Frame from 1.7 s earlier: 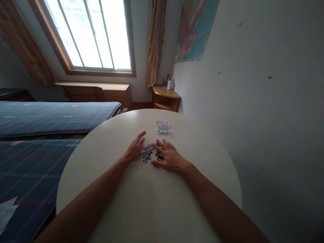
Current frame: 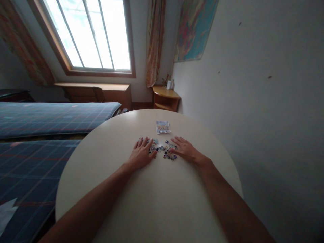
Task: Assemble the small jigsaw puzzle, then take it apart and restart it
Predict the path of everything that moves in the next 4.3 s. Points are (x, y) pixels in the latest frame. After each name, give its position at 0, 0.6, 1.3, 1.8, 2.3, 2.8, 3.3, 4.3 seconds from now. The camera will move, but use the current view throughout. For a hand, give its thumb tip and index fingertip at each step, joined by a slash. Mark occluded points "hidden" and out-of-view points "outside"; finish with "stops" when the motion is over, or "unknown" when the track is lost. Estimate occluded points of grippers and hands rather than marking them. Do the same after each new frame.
pile of small jigsaw pieces: (162, 148) (154, 147) (160, 149) stops
left hand: (156, 152)/(152, 140) (146, 143)/(147, 136) (154, 151)/(150, 140) (157, 155)/(153, 141) (160, 157)/(155, 141) (154, 150)/(150, 140) (155, 150)/(153, 141) (152, 148)/(151, 139)
right hand: (169, 151)/(170, 140) (155, 168)/(154, 147) (169, 149)/(170, 140) (173, 147)/(175, 139) (173, 157)/(173, 149) (173, 156)/(174, 155) (174, 151)/(175, 153) (181, 140)/(181, 140)

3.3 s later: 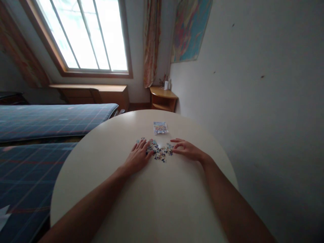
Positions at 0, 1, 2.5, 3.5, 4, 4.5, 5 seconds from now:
dark and tan jigsaw piece: hidden (163, 160) (165, 165) (162, 176) stops
left hand: (152, 151)/(150, 141) (149, 149)/(148, 140) (155, 165)/(160, 163) (141, 151)/(142, 150) (149, 155)/(150, 154) (147, 151)/(147, 153) (151, 156)/(153, 153)
right hand: (171, 151)/(173, 153) (178, 140)/(178, 140) (168, 167)/(164, 162) (170, 156)/(168, 153) (161, 158)/(159, 154) (167, 154)/(166, 154) (170, 153)/(169, 147)

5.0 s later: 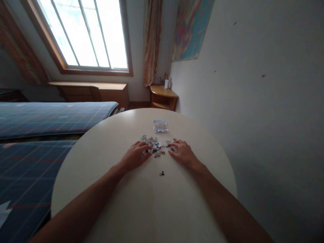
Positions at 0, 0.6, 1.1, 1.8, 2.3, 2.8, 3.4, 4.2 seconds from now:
dark and tan jigsaw piece: hidden (157, 156) (158, 155) (152, 173) stops
left hand: (150, 154)/(153, 151) (155, 160)/(159, 156) (157, 155)/(158, 154) (152, 169)/(154, 172) (151, 171)/(152, 173) (141, 155)/(142, 152) (145, 152)/(145, 150) (153, 152)/(155, 151)
right hand: (170, 151)/(168, 146) (168, 148)/(167, 146) (160, 154)/(160, 155) (163, 177)/(162, 172) (165, 175)/(166, 170) (172, 151)/(169, 147) (168, 151)/(166, 148) (167, 155)/(165, 153)

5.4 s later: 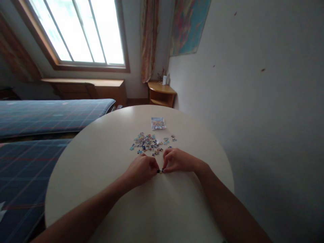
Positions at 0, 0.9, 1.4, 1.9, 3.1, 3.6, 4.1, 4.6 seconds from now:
left hand: (155, 169)/(158, 171) (149, 169)/(148, 165) (146, 173)/(148, 170) (148, 173)/(149, 170) (137, 151)/(136, 150) (137, 152)/(137, 151) (131, 147)/(130, 146) (129, 147)/(129, 147)
right hand: (164, 173)/(163, 170) (162, 175)/(162, 167) (160, 174)/(158, 171) (159, 174)/(158, 171) (161, 159)/(158, 157) (179, 144)/(175, 141) (179, 141)/(175, 138) (171, 150)/(170, 147)

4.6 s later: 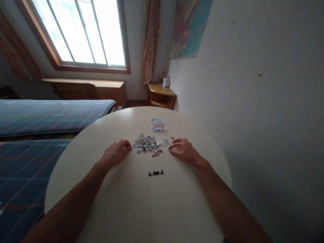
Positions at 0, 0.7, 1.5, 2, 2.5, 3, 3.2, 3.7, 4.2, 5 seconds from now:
blue jigsaw piece: (170, 149) (164, 154) (142, 171) (143, 170) (143, 170) (143, 170) (143, 170) (143, 170) (145, 169) (144, 167)
left hand: (129, 148)/(129, 148) (129, 148)/(129, 148) (130, 145)/(130, 146) (135, 144)/(133, 141) (144, 150)/(144, 144) (140, 149)/(141, 148) (141, 149)/(141, 149) (146, 156)/(147, 154) (143, 170)/(146, 157) (143, 165)/(147, 152)
right hand: (170, 151)/(169, 149) (164, 156)/(163, 156) (142, 170)/(141, 169) (156, 154)/(152, 151) (166, 148)/(163, 147) (172, 147)/(169, 147) (169, 147)/(165, 144) (163, 156)/(158, 153) (158, 160)/(156, 158) (157, 161)/(157, 159)

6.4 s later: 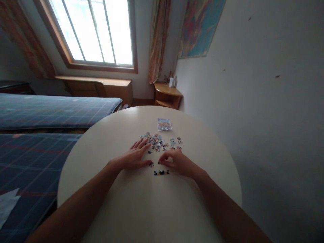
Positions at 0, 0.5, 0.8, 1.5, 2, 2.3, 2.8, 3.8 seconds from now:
multicolored jigsaw piece: (159, 163) (153, 166) (153, 167) (153, 168) (152, 169) (152, 170) stops
right hand: (161, 163)/(160, 163) (153, 167)/(154, 168) (152, 169)/(153, 169) (154, 168)/(156, 170) (158, 172)/(159, 168) stops

